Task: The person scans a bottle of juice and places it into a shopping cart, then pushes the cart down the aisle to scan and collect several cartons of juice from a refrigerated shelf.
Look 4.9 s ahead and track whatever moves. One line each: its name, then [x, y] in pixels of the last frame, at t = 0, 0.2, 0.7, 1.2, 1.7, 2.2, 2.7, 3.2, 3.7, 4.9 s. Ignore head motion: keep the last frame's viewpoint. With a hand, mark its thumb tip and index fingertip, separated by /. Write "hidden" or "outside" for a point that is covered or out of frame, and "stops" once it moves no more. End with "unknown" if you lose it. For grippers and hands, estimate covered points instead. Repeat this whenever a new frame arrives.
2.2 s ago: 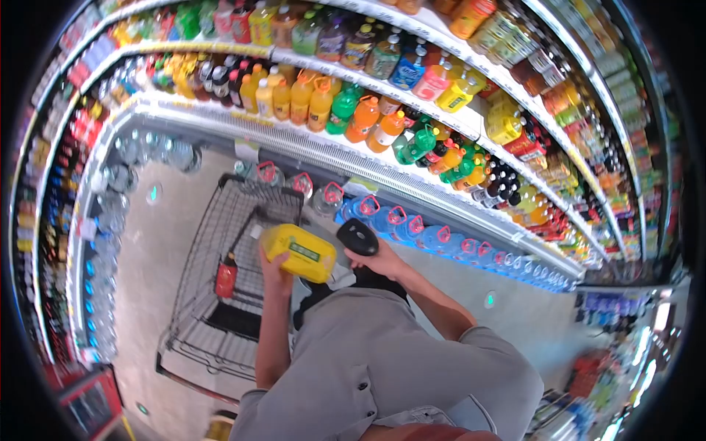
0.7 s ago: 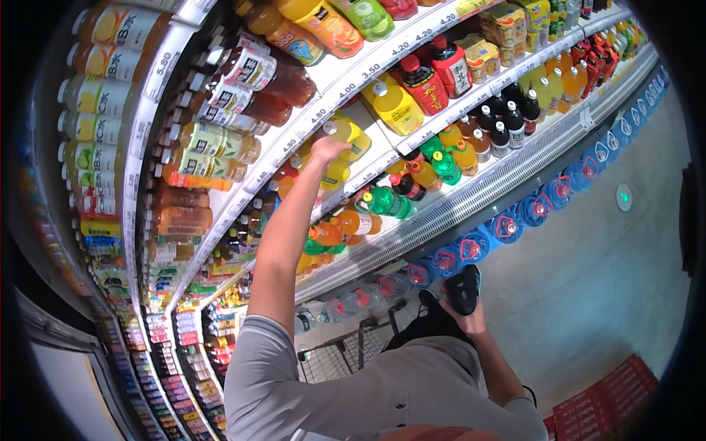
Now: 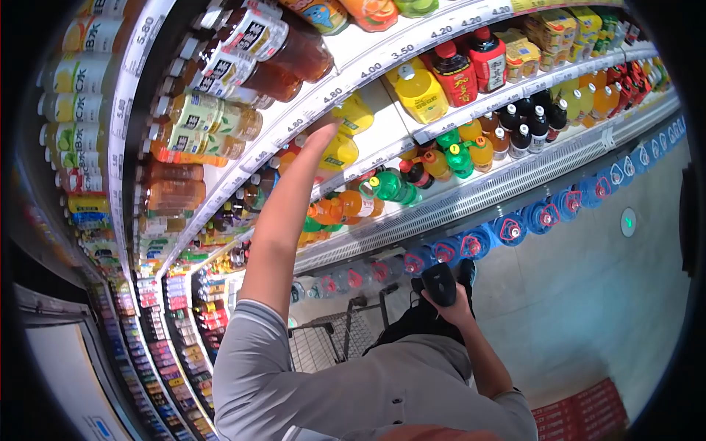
red-labelled bottle with yellow cap: [344, 372] [344, 372] [344, 372] [344, 372] [345, 372] [352, 369] [327, 385] [325, 366] [357, 350] [359, 215]
black handheld barcode scanner: [440, 283] [432, 287] [387, 320] [326, 368] [329, 368] [329, 368] [307, 373] [341, 384] [397, 384] [408, 316]
left hand: [342, 117]/[327, 101] [359, 141]/[345, 122] [346, 354]/[335, 350] [342, 382]/[333, 382] [340, 374]/[327, 369] [342, 371]/[335, 371] [305, 397]/[307, 387] [293, 369]/[306, 357] [326, 347]/[343, 339] [356, 223]/[347, 201]
right hand: [424, 298]/[431, 288] [418, 301]/[425, 291] [383, 330]/[385, 318] [330, 369]/[319, 365] [333, 369]/[325, 366] [333, 370]/[324, 365] [310, 383]/[313, 375] [348, 394]/[344, 383] [407, 396]/[404, 383] [396, 330]/[401, 320]

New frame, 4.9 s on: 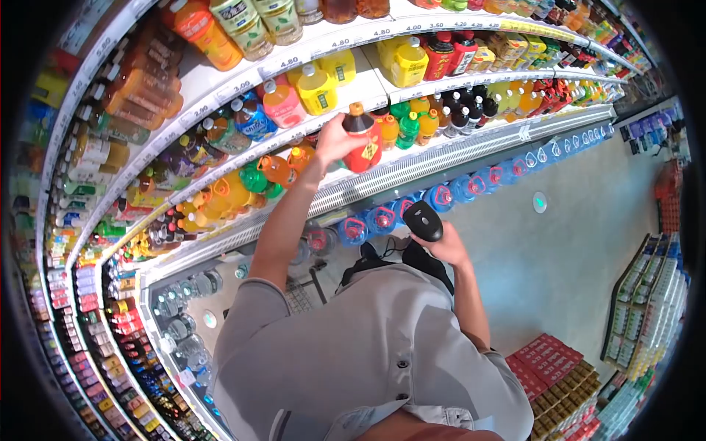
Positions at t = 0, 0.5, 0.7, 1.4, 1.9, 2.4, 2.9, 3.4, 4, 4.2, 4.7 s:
red-labelled bottle with yellow cap: [361, 140] [378, 64] [387, 62] [371, 61] stops
black handheld barcode scanner: [424, 222] [442, 214] [455, 210] [469, 195] [453, 206] [398, 243] [332, 270] [390, 306] [410, 338] [411, 346] [409, 382]
wire shopping cart: [303, 292] [303, 292] [303, 292] [303, 292] [303, 292] [303, 292] [303, 292] [308, 391] [338, 419] [337, 419] [353, 438]
left hand: [368, 140]/[355, 124] [385, 67]/[376, 66] [392, 69]/[377, 51] [369, 61]/[356, 39] [388, 73]/[372, 54] [323, 271]/[316, 266] [310, 335]/[297, 336] [342, 340]/[331, 343] outside outside outside
right hand: [414, 238]/[414, 229] [435, 225]/[435, 216] [448, 221]/[448, 213] [463, 204]/[463, 200] [444, 218]/[448, 220] [397, 255]/[399, 249] [345, 284]/[344, 273] [403, 315]/[395, 305] [423, 345]/[415, 337] [418, 355]/[413, 347] [410, 392]/[406, 381]

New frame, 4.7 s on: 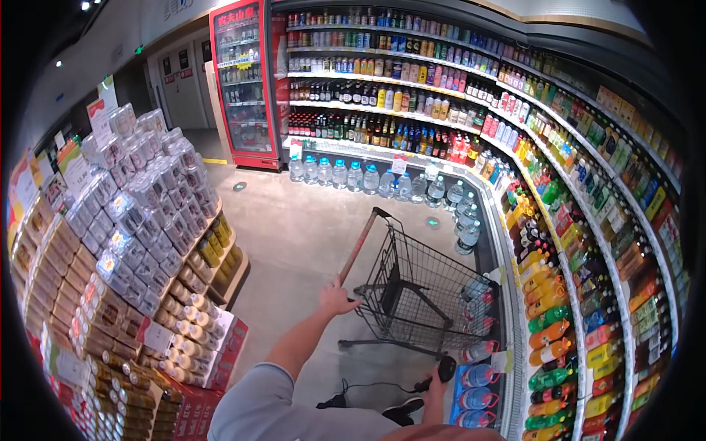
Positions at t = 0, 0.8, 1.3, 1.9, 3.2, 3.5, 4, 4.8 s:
black handheld barcode scanner: [446, 369] [418, 343] [398, 358] [432, 386] [500, 391] [475, 435] outside hidden
wire shopping cart: [415, 289] [385, 307] [358, 325] [369, 333] [442, 293] [452, 304] [447, 358] outside
left hand: [360, 304]/[341, 295] [305, 361]/[292, 348] [311, 382]/[303, 356] [362, 385]/[352, 381] [410, 347]/[401, 344] [416, 341]/[411, 340] [414, 359]/[413, 340] outside
right hand: [436, 366]/[438, 368] [408, 344]/[408, 347] [387, 361]/[391, 362] [419, 389]/[422, 390] [492, 389]/[490, 393] [470, 429]/[466, 432] outside unknown

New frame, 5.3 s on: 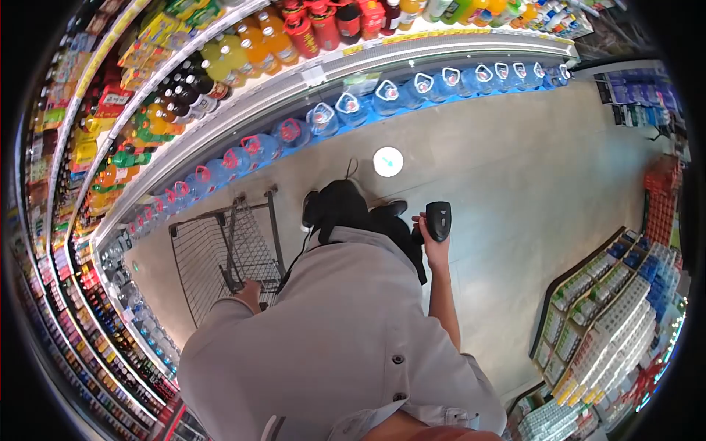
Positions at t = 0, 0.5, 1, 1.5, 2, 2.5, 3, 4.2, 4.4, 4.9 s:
black handheld barcode scanner: [438, 220] [535, 137] [562, 92] [560, 73] [600, 108] [611, 106] [617, 98] [634, 119] [632, 119] [628, 111]
wire shopping cart: [224, 262] [289, 252] [383, 208] [484, 179] [559, 194] [581, 188] [584, 181] [619, 175] [618, 175] [618, 166]
left hand: [251, 293]/[251, 282] [323, 266]/[321, 278] [430, 221]/[427, 241] [520, 163]/[507, 180] [566, 148]/[560, 153] [588, 154]/[582, 159] [589, 156]/[585, 168] [619, 142]/[617, 149] stops
right hand: [422, 218]/[423, 212] [523, 139]/[521, 136] [556, 94]/[551, 95] [563, 82]/[559, 82] [603, 122]/[598, 117] [613, 117]/[609, 114] [622, 107]/[616, 103] [636, 124]/[633, 120] [633, 124]/[631, 120] [631, 118]/[627, 113]

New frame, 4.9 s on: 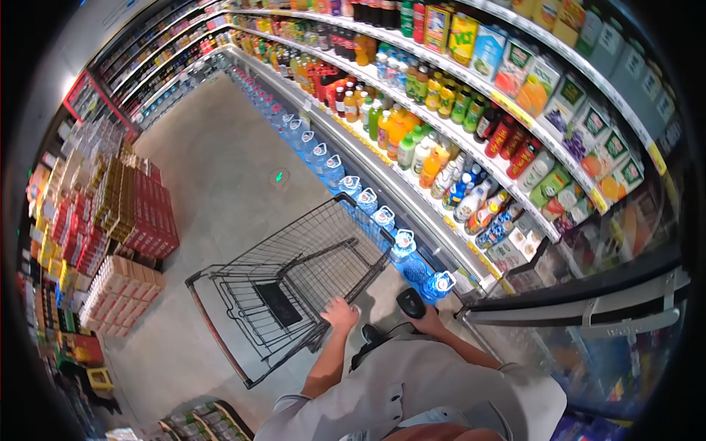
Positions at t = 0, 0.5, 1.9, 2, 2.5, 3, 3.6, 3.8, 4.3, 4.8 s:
black handheld barcode scanner: [411, 304] [459, 280] [514, 249] [514, 249] [505, 250] [483, 247] [439, 239] [392, 237] [353, 255] [420, 260]
wire shopping cart: [292, 284] [310, 285] [284, 304] stops
orange juice carton: [620, 181] [620, 181] [629, 182] [628, 185] [620, 198] [552, 243] [428, 256] [350, 242] [284, 263] [320, 285]
left hand: [355, 309]/[338, 299] [356, 313]/[344, 308] [640, 199]/[641, 177] [637, 199]/[640, 178] [635, 202]/[633, 184] [571, 238]/[567, 216] [439, 261]/[424, 231] [358, 261]/[290, 226] [244, 271]/[261, 243] [308, 272]/[323, 249]
right hand: [404, 315]/[408, 306] [453, 291]/[453, 285] [504, 244]/[503, 248] [502, 242]/[500, 245] [497, 251]/[495, 251] [503, 265]/[493, 263] [441, 248]/[407, 237] [387, 247]/[362, 249] [338, 276]/[328, 253] [408, 277]/[399, 263]

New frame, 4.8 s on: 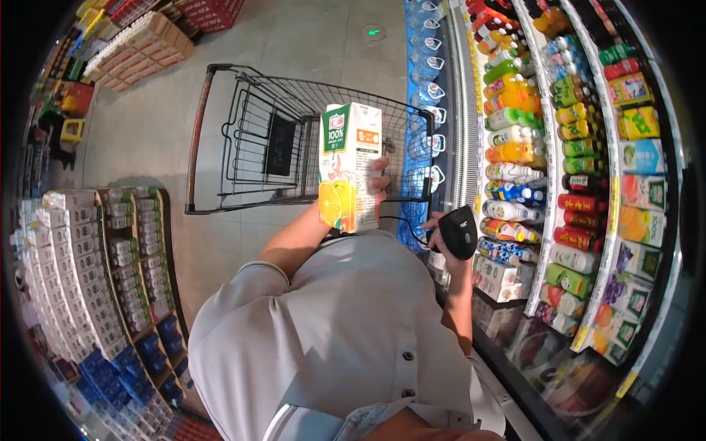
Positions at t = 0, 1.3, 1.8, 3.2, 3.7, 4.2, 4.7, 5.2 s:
black handheld barcode scanner: [458, 233] [435, 249] [432, 229] [419, 268] [467, 280] [483, 300] [485, 309] [484, 308]
orange juice carton: [351, 168] [369, 190] [340, 165] [341, 169] [350, 187] hidden hidden hidden
left hand: [351, 145]/[390, 136] [361, 161]/[363, 163] [348, 145]/[327, 147] [342, 173]/[340, 177] [392, 163]/[390, 163] [594, 319]/[608, 316] [611, 361]/[625, 360] [604, 361]/[622, 353]
right hand: [433, 236]/[437, 214] [420, 263]/[427, 262] [416, 242]/[421, 242] [406, 266]/[407, 271] [455, 282]/[455, 280] [473, 304]/[477, 298] [475, 313]/[477, 307] [473, 313]/[473, 307]

